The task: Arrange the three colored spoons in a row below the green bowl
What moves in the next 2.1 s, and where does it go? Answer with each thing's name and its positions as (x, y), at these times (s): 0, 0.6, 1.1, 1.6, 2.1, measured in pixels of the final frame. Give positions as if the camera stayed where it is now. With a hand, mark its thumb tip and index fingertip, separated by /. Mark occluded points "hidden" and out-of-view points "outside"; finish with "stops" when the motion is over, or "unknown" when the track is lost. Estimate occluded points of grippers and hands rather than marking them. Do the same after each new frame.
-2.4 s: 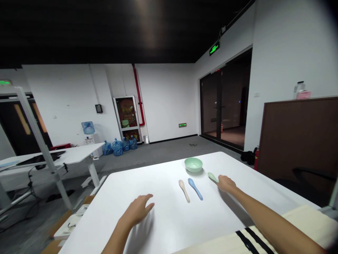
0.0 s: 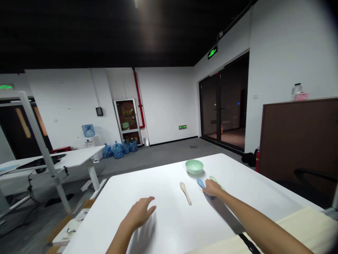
right hand: (205, 190)/(207, 187) (204, 187)/(207, 186) (203, 177)/(207, 181) (205, 179)/(210, 183) (205, 178)/(207, 173)

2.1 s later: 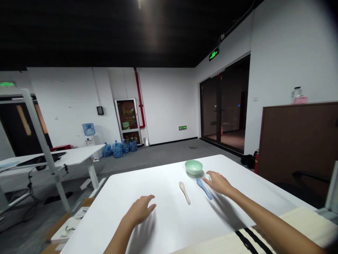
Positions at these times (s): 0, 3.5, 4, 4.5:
beige spoon: (184, 192) (196, 165) (196, 167) (196, 169)
right hand: (204, 178)/(206, 173) (199, 168)/(199, 168) unknown

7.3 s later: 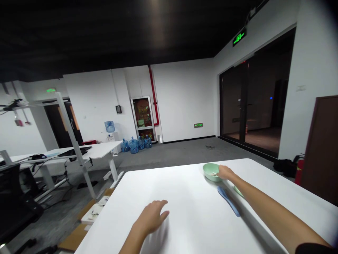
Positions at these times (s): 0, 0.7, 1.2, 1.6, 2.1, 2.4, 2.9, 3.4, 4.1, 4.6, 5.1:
blue spoon: (228, 200) (228, 200) (228, 200) (228, 200) (228, 200) (228, 200) (228, 200) (228, 200) (226, 196) (214, 197) (203, 199)
beige spoon: (216, 174) (230, 179) (234, 192) (233, 194) (234, 195) (235, 195) (236, 197) (237, 198) (240, 207) stops
right hand: (219, 174)/(219, 172) (231, 185)/(234, 187) (237, 198)/(239, 198) (239, 201)/(239, 200) (237, 200)/(238, 200) (237, 200)/(238, 200) (236, 200)/(238, 201) (237, 201)/(238, 201) (231, 198)/(233, 198) unknown

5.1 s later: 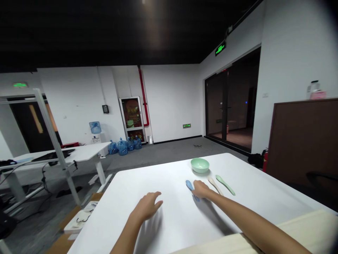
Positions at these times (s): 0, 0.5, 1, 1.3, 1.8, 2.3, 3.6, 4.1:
right hand: (195, 193)/(195, 190) (194, 192)/(195, 190) (195, 181)/(199, 182) (207, 176)/(207, 171) (216, 183)/(217, 178) (217, 180)/(218, 179) (217, 188)/(219, 187) (217, 189)/(218, 187)

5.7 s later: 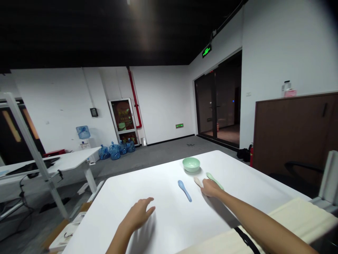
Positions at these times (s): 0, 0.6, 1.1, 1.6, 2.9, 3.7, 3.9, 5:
beige spoon: (199, 183) (198, 183) (199, 185) (199, 185) (198, 184) (192, 166) (191, 167) (193, 168)
right hand: (203, 190)/(205, 188) (203, 188)/(205, 187) (199, 178)/(203, 178) (203, 191)/(205, 176) (204, 192)/(203, 189) (192, 166)/(195, 164) (193, 168)/(195, 166) (199, 186)/(201, 175)

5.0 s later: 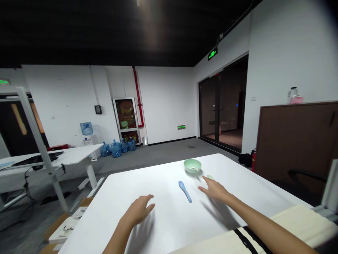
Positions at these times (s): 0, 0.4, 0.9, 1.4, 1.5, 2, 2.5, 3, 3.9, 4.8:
beige spoon: (195, 169) (195, 169) (200, 164) (205, 160) (211, 164) (218, 178) (217, 177) (217, 177) (217, 177) hidden
green spoon: (210, 178) (210, 178) (210, 178) (210, 178) (210, 178) (210, 178) (210, 178) (212, 178) (203, 184) (202, 185)
right hand: (200, 187)/(203, 177) (197, 169)/(200, 170) unknown

